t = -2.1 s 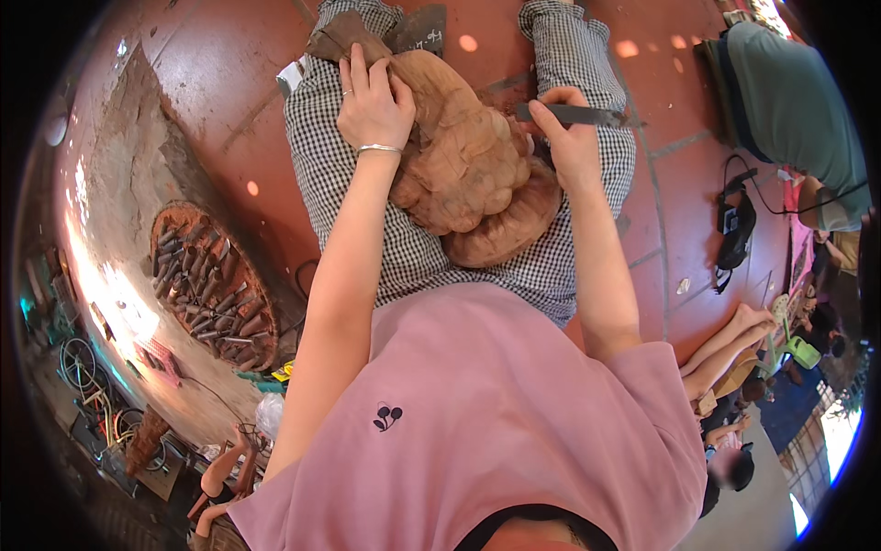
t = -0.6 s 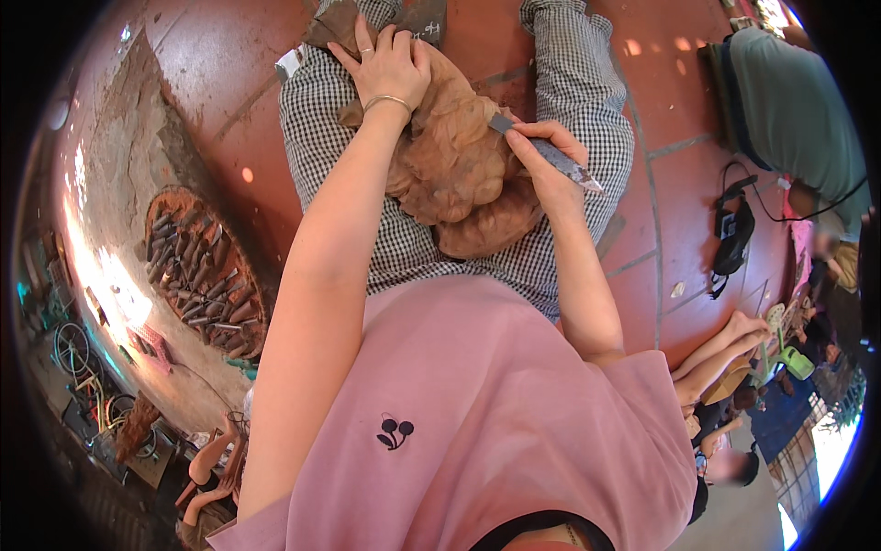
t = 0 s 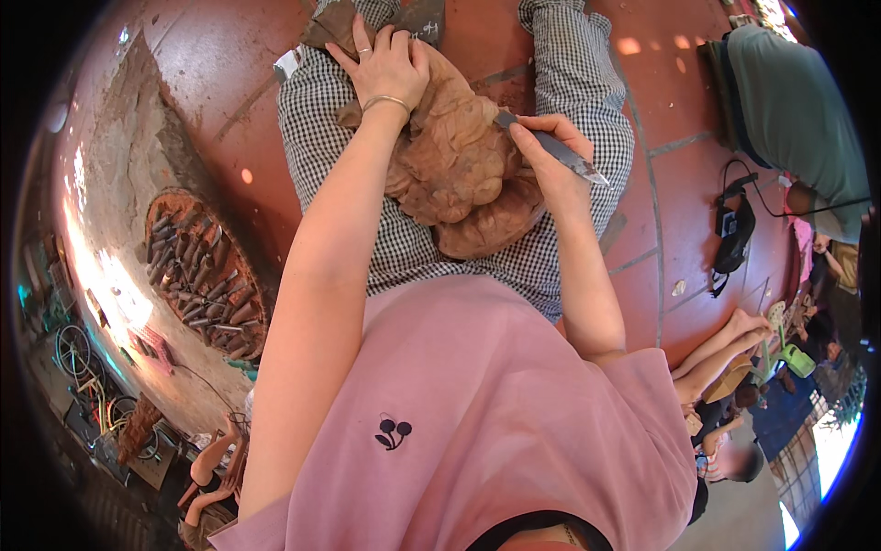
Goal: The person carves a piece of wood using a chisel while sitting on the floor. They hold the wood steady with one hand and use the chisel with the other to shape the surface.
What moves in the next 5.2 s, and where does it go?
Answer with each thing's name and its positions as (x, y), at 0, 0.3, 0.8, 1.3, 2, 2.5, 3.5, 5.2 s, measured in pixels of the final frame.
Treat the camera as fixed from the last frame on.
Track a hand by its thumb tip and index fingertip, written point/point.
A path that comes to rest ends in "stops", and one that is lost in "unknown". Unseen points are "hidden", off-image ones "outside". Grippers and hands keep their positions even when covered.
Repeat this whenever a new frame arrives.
flat steel chisel: (551, 146) (563, 144) (555, 157) (538, 167) (491, 177) (468, 157) (470, 178) (534, 174)
carved wooden statue: (443, 143) (445, 144) (443, 145) (435, 150) (421, 128) (409, 120) (421, 124) (453, 135)
left hand: (413, 46)/(403, 34) (413, 47)/(403, 35) (413, 47)/(403, 34) (408, 57)/(397, 44) (396, 47)/(387, 40) (391, 37)/(379, 30) (406, 48)/(396, 45) (423, 45)/(409, 41)
right hand: (516, 129)/(517, 129) (522, 129)/(522, 132) (518, 134)/(519, 135) (508, 148)/(511, 151) (474, 146)/(486, 148) (456, 137)/(472, 141) (462, 152)/(474, 154) (506, 155)/(507, 147)

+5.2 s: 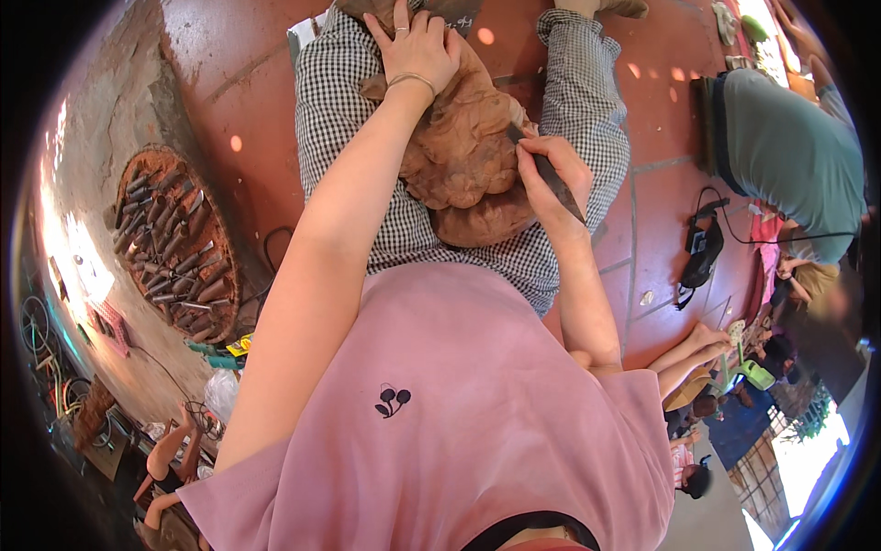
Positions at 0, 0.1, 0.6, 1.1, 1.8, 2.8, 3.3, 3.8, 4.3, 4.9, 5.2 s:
flat steel chisel: (546, 171) (539, 172) (551, 169) (553, 163) (533, 153) (531, 151) (557, 148) (562, 150) (562, 149) (559, 147) (544, 151)
right hand: (522, 150)/(525, 143) (519, 150)/(522, 141) (520, 152)/(524, 139) (513, 148)/(521, 139) (508, 141)/(514, 133) (509, 134)/(517, 131) (520, 140)/(524, 134) (525, 141)/(529, 130) (530, 139)/(532, 133) (523, 134)/(531, 129) (512, 137)/(522, 132)

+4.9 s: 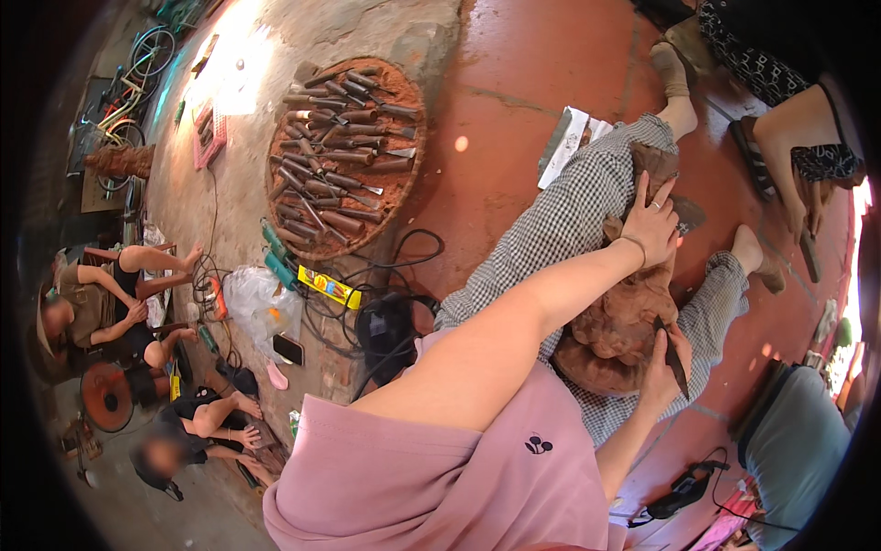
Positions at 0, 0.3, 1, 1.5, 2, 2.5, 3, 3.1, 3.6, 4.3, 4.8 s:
flat steel chisel: (673, 358) (664, 355) (669, 360) (661, 358) (677, 361) (674, 312) (673, 340) (677, 324) (687, 308) (693, 304) (675, 303)
right hand: (661, 334)/(666, 333) (654, 330)/(660, 331) (660, 333)/(662, 334) (653, 330)/(658, 334) (664, 334)/(667, 334) (667, 329)/(675, 318) (656, 325)/(665, 317) (657, 321)/(668, 315) (658, 317)/(666, 309) (662, 312)/(673, 310) (661, 306)/(669, 308)

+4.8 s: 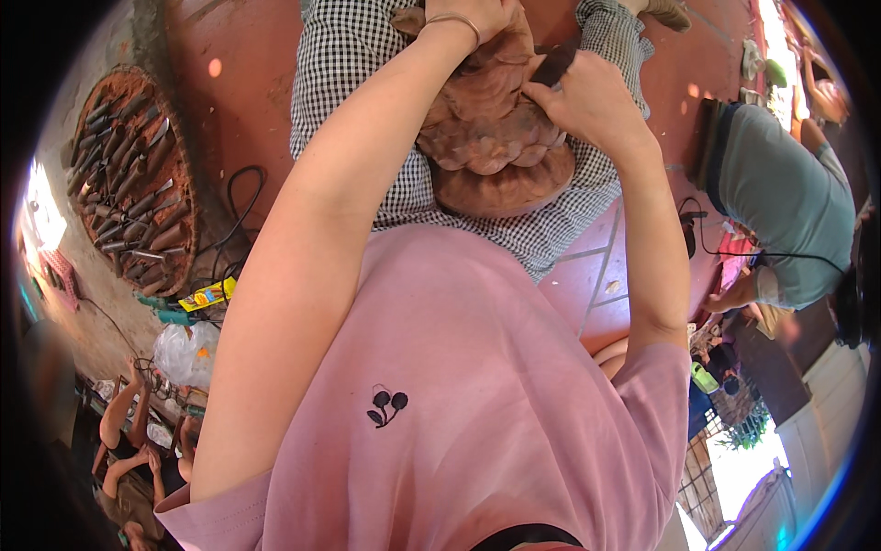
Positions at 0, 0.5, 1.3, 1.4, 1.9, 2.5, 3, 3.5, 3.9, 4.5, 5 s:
flat steel chisel: (553, 66) (607, 48) (623, 58) (629, 66) (582, 82) (611, 90) (609, 81) (553, 51) (548, 35) (548, 26) (539, 22)
right hand: (534, 77)/(549, 75) (566, 57)/(565, 62) (575, 59)/(576, 72) (580, 58)/(577, 71) (549, 79)/(554, 75) (561, 79)/(564, 76) (562, 71)/(564, 72) (529, 77)/(543, 66) (527, 70)/(558, 61) (530, 52)/(564, 56) (528, 54)/(549, 49)

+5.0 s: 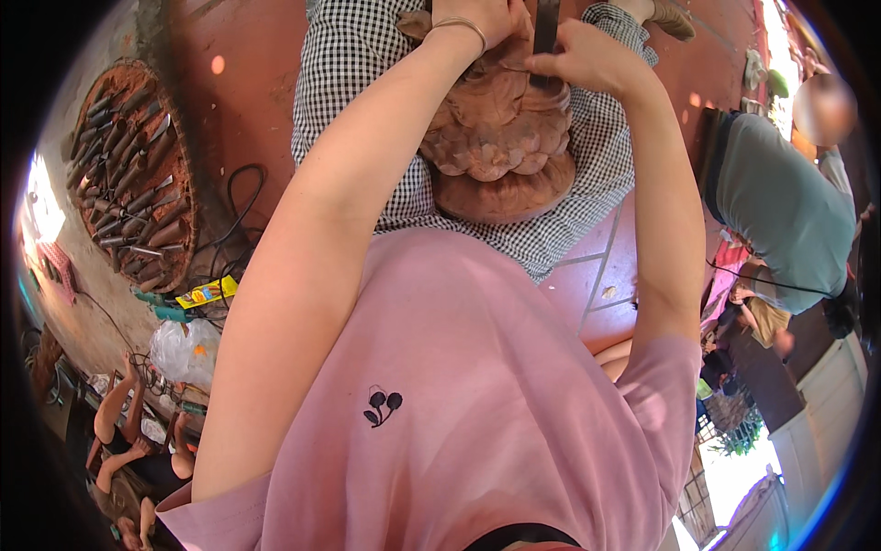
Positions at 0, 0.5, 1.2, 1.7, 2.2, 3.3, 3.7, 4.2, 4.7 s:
flat steel chisel: (546, 30) (553, 35) (590, 80) (593, 60) (599, 63) (627, 120) (617, 89) (603, 111) (584, 133)
carved wooden statue: (490, 96) (490, 98) (492, 98) (493, 97) (491, 99) (490, 90) (477, 87) (476, 83) (475, 65)
right hand: (534, 62)/(554, 57) (538, 62)/(567, 58) (546, 77)/(552, 80) (554, 74)/(564, 79) (546, 69)/(562, 71) (594, 90)/(586, 92) (571, 74)/(568, 89) (589, 86)/(579, 88) (575, 104)/(577, 104)

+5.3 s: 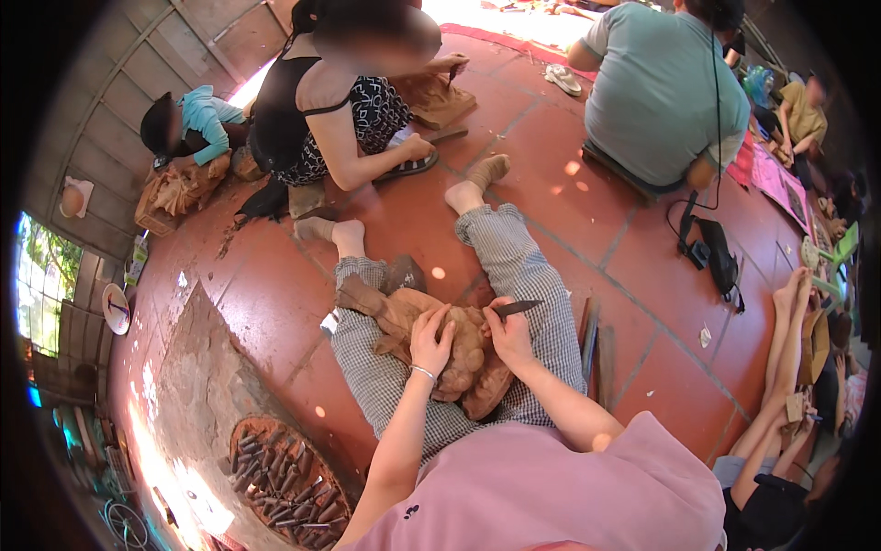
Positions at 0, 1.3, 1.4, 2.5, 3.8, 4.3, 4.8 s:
flat steel chisel: (512, 309) (445, 353) (444, 353) (460, 369) (477, 353) (492, 307) (482, 317)
carved wooden statue: (435, 339) (422, 331) (422, 331) (422, 331) (414, 334) (419, 337) (417, 340)
left hand: (450, 325)/(446, 307) (449, 353)/(448, 350) (449, 352)/(448, 348) (483, 379)/(467, 358) (470, 366)/(463, 343) (474, 364)/(474, 353) (475, 364)/(473, 355)
right hand: (486, 309)/(488, 309) (454, 365)/(449, 330) (454, 363)/(449, 329) (470, 366)/(457, 343) (468, 354)/(469, 349) (470, 317)/(477, 308) (456, 323)/(463, 317)

